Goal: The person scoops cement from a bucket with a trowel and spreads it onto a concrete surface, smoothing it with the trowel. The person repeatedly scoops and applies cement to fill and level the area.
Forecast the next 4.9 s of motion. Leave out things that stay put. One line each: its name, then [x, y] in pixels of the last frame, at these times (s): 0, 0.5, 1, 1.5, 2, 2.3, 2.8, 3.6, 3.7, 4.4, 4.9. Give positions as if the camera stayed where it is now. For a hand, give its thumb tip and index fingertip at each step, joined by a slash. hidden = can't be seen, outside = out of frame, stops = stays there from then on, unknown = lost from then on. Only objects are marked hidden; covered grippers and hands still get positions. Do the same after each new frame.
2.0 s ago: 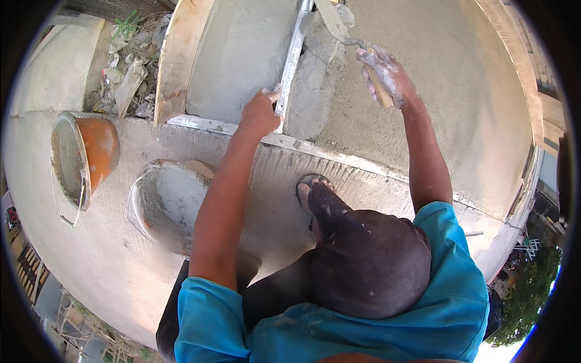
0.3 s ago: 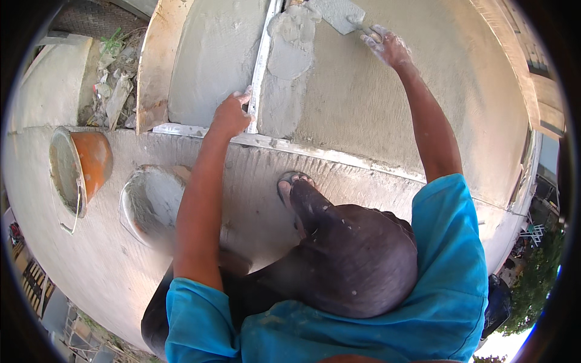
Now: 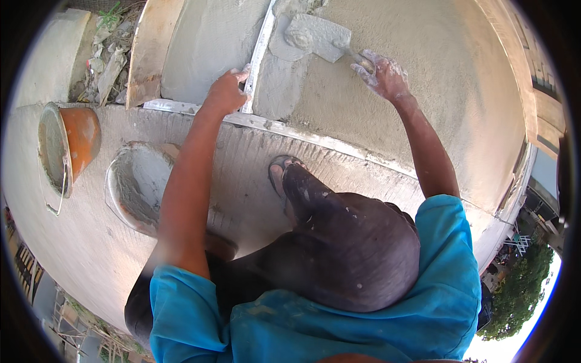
metal trowel with wooden handle: [330, 41] [323, 59] [317, 46] [297, 99] [320, 29] [327, 8] [351, 9] outside outside outside outside
left hand: [245, 97]/[245, 69] [248, 96]/[249, 71] [246, 97]/[246, 72] [245, 96]/[250, 68] [248, 97]/[250, 74] [247, 98]/[249, 73] [245, 99]/[245, 70] [244, 101]/[246, 71] [245, 100]/[247, 70] [248, 97]/[245, 70] [92, 184]/[89, 178]
right hand: [358, 66]/[366, 52] [362, 75]/[364, 55] [345, 66]/[348, 53] [340, 116]/[330, 101] [350, 46]/[355, 31] [355, 26]/[364, 17] [375, 32]/[387, 23] [357, 12]/[367, 9] [362, 9]/[373, 8] [397, 36]/[408, 31] [365, 46]/[375, 32]

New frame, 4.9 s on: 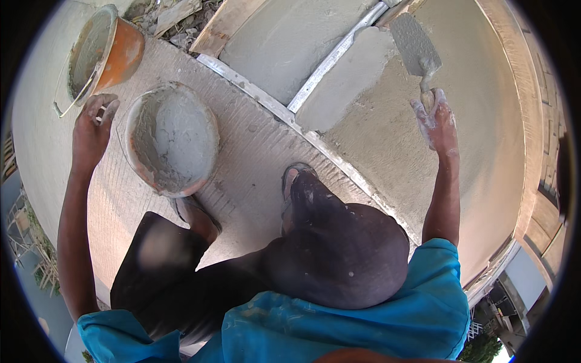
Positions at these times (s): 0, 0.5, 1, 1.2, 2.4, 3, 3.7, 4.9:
metal trowel with wooden handle: [422, 56] [209, 82] [222, 109] [220, 130] [357, 3] outside [224, 92] [334, 16]
whitish cement-coated bucket of mortar: [172, 140] [173, 139] [164, 136] [165, 133] [192, 117] [188, 119] [194, 116] [185, 117]
left hand: [119, 104]/[117, 98] [144, 152]/[155, 157] [148, 145]/[161, 147] [151, 148]/[160, 145] [139, 152]/[149, 144] [138, 156]/[146, 148] [149, 143]/[157, 140] [145, 145]/[155, 141]
right hand: [416, 100]/[428, 93] [263, 102]/[248, 67] [255, 140]/[257, 112] [235, 155]/[251, 137] [381, 23]/[381, 29] [369, 1]/outside [264, 115]/[273, 95] [350, 51]/[357, 57]

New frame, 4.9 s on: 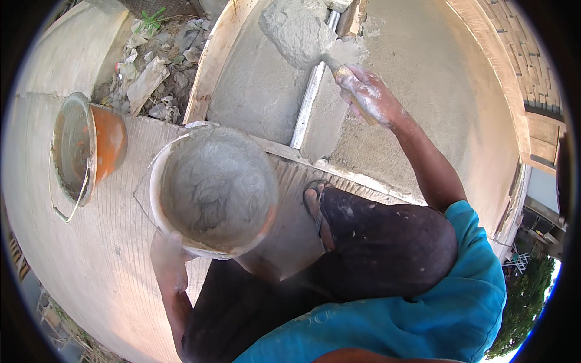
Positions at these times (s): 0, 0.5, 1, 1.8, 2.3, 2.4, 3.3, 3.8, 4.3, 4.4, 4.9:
metal trowel with wooden handle: [311, 45] [351, 13] [359, 3] [322, 5] [314, 33] [322, 15] [320, 23] [297, 25] [319, 7] [325, 10] [341, 16]
left hand: [175, 227]/[179, 218] [174, 230]/[177, 222] [172, 228]/[176, 220] [173, 232]/[173, 219] [171, 234]/[172, 219] [170, 232]/[172, 218] [168, 233]/[171, 224] [168, 235]/[171, 226] [168, 237]/[171, 226] [168, 240]/[171, 227] [168, 235]/[172, 226]
right hand: [339, 77]/[342, 79] [335, 21]/[355, 7] [364, 29]/[375, 13] [339, 18]/[343, 5] [340, 42]/[346, 25] [343, 32]/[351, 20] [335, 39]/[343, 29] [321, 41]/[325, 27] [337, 17]/[348, 8] [340, 19]/[350, 12] [358, 28]/[366, 23]

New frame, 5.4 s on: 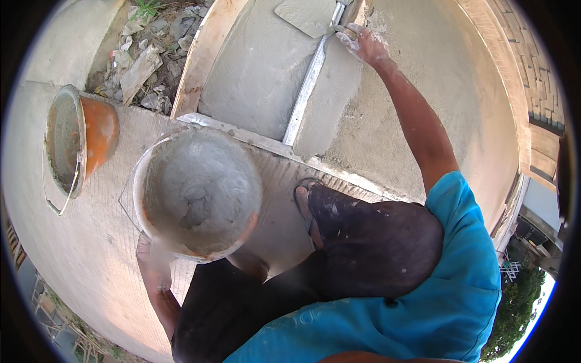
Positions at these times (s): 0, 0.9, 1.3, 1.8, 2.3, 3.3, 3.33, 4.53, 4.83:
metal trowel with wooden handle: [315, 20] [285, 78] [281, 73] [302, 35] [215, 147] [237, 229] [229, 231] [216, 186] [212, 188]
whitish cement-coated bucket of mortar: [198, 194] [198, 195] [198, 195] [198, 192] [196, 199] [186, 225] [186, 224] [182, 216] [184, 210]
left hand: [154, 236]/[157, 225] [154, 237]/[158, 225] [154, 236]/[159, 224] [156, 230]/[161, 219] [164, 224]/[169, 214] [155, 222]/[166, 205] [154, 221]/[164, 204] [154, 224]/[161, 211] [153, 221]/[163, 209]
right hand: [338, 36]/[348, 25] [321, 87]/[329, 71] [316, 89]/[324, 73] [317, 79]/[327, 57] [292, 151]/[261, 136] [237, 227]/[262, 234] [228, 228]/[254, 240] [234, 206]/[255, 181] [235, 204]/[236, 179]

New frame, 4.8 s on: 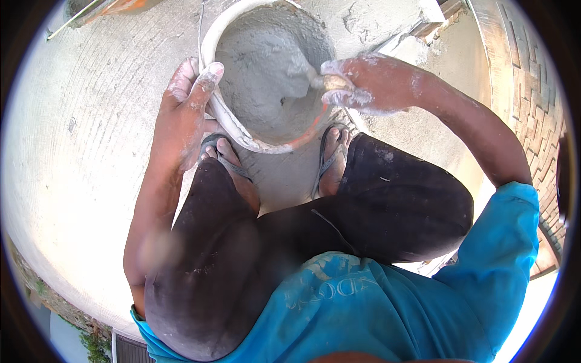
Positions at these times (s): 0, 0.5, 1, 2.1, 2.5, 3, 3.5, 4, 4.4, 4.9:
metal trowel with wooden handle: [301, 74] [281, 94] [317, 53] [302, 44] [278, 82] [279, 70] [327, 74] [398, 37] [403, 17] [381, 15]
whitish cement-coated bucket of mortar: [269, 74] [273, 73] [272, 73] [269, 71] [269, 70] [214, 57] [235, 66] [231, 85] [217, 92] [220, 93]
left hand: [218, 65]/[223, 67] [205, 68]/[209, 62] [202, 74]/[201, 66] [196, 71]/[193, 59] [204, 65]/[198, 53] [156, 82]/[161, 62] [167, 64]/[162, 62] [153, 91]/[162, 90] [147, 102]/[160, 101] [151, 95]/[169, 104]
right hand: [334, 98]/[327, 82] [318, 119]/[312, 98] [374, 92]/[365, 76] [348, 87]/[344, 70] [302, 101]/[303, 91] [294, 85]/[300, 87] [346, 93]/[343, 101] [417, 68]/[408, 71] [404, 50]/[414, 43] [402, 40]/[408, 32]

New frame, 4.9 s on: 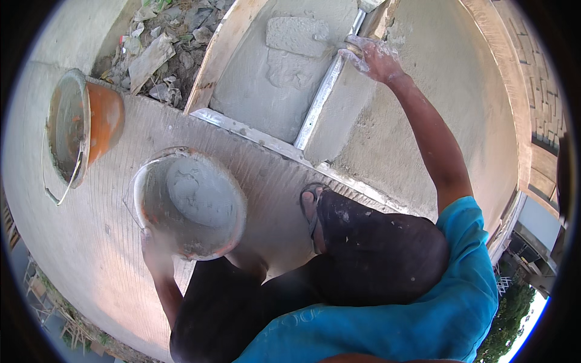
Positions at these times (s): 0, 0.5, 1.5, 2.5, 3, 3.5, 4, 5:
metal trowel with wooden handle: [310, 37] [322, 18] [309, 23] [259, 98] [323, 41] [309, 67] [300, 74] [291, 76]
left hand: [143, 228]/[157, 228] [148, 230]/[155, 218] [144, 230]/[153, 218] [146, 228]/[153, 219] [145, 229]/[154, 218] [144, 229]/[151, 217] [145, 229]/[151, 217] [146, 247]/[154, 237]
right hand: [345, 52]/[351, 36] [339, 29]/[348, 23] [325, 37]/[336, 31] [283, 119]/[294, 102] [343, 67]/[356, 55] [329, 90]/[340, 78] [330, 104]/[338, 88] [336, 58]/[319, 52]

